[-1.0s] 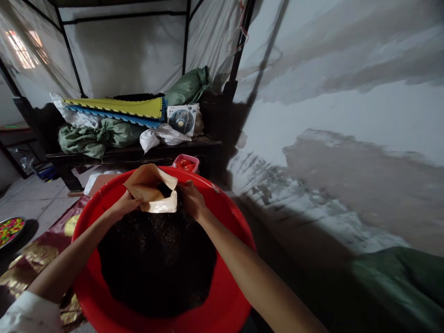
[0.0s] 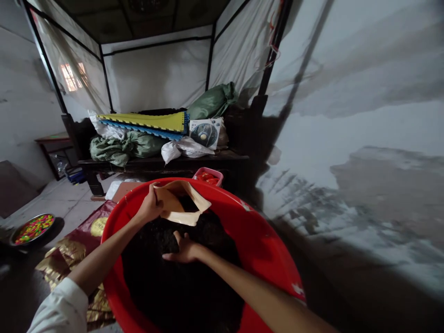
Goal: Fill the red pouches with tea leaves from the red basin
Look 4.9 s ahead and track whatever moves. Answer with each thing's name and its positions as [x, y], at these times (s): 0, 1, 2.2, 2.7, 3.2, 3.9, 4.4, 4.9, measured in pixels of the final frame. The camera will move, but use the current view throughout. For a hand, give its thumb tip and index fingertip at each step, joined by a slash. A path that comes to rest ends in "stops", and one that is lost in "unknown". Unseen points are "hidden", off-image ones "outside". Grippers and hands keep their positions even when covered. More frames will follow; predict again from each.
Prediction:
red pouch with tan lining: [180, 203] [190, 221] [187, 215] [187, 215] [185, 215] [189, 219] [188, 209] [192, 214]
left hand: [161, 203]/[159, 185] [168, 207]/[171, 198] [167, 198]/[172, 192] [166, 194]/[171, 190] [167, 194]/[171, 191] [168, 198]/[173, 195] [170, 200]/[174, 197] [177, 198]/[179, 195]

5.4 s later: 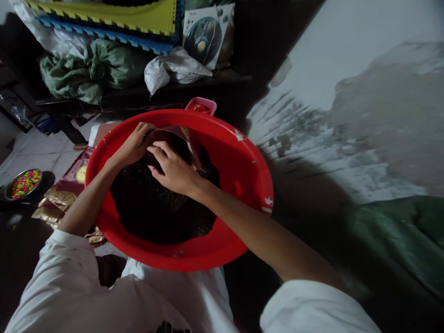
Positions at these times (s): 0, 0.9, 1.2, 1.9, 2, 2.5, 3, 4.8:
red pouch with tan lining: [175, 148] [160, 145] [156, 139] [166, 119] [167, 122] [185, 124] [167, 133] [173, 152]
left hand: [155, 134]/[159, 132] [140, 123]/[140, 132] [133, 120]/[137, 126] [135, 117]/[131, 129] [137, 118]/[132, 130] [165, 159]/[163, 155] [146, 138]/[142, 143] [156, 147]/[151, 149]
right hand: [154, 165]/[145, 149] [145, 186]/[139, 182] [151, 166]/[147, 163] [193, 137]/[174, 130] [190, 138]/[171, 129] [209, 119]/[192, 116] [189, 132]/[175, 136] [155, 236]/[138, 208]

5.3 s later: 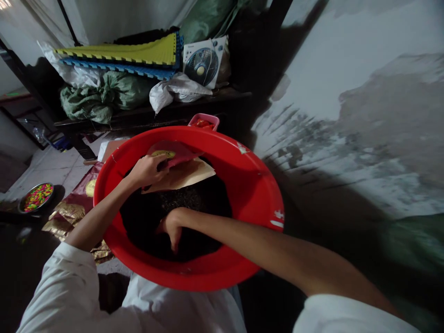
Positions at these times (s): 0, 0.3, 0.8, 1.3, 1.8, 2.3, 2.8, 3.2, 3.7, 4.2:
red pouch with tan lining: [178, 168] [177, 169] [175, 166] [172, 160] [172, 161] [171, 158] stops
handful of dark tea leaves: hidden hidden [176, 201] [182, 174] [187, 176] [190, 169] [188, 162] hidden hidden hidden
left hand: [166, 170]/[169, 166] [167, 172]/[168, 170] [170, 178]/[167, 177] [167, 172]/[171, 172] [173, 169]/[173, 168] [173, 166]/[176, 162] [168, 160]/[169, 159] [163, 154]/[164, 157] [156, 147]/[152, 157] [157, 148]/[155, 157]

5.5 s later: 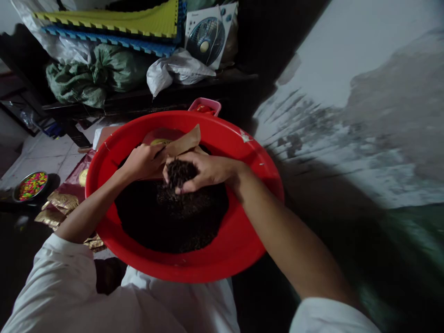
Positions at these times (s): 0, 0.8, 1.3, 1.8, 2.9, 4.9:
red pouch with tan lining: [173, 148] [176, 150] [175, 156] [175, 155] [177, 150] [162, 154]
handful of dark tea leaves: [180, 173] hidden hidden hidden [159, 192] hidden
left hand: [165, 152]/[164, 156] [161, 147]/[160, 153] [161, 148]/[161, 153] [161, 147]/[160, 154] [161, 149]/[159, 156] [142, 124]/[145, 130]
right hand: [177, 194]/[167, 182] [156, 191]/[149, 185] [156, 245]/[138, 224] [168, 246]/[162, 223] [157, 203]/[143, 192] unknown

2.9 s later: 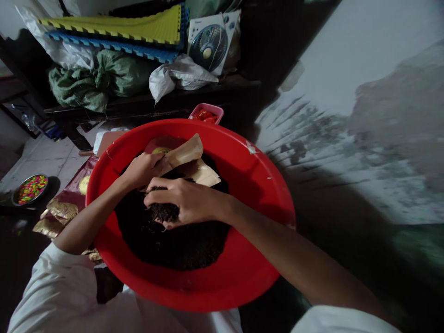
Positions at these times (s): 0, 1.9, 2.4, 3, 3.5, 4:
red pouch with tan lining: [182, 162] [166, 167] [169, 172] [172, 173] stops
handful of dark tea leaves: [164, 209] hidden hidden hidden [152, 223] [138, 214]
left hand: [165, 160]/[163, 167] [146, 137]/[149, 142] [152, 141]/[154, 144] [155, 144]/[157, 149] stops

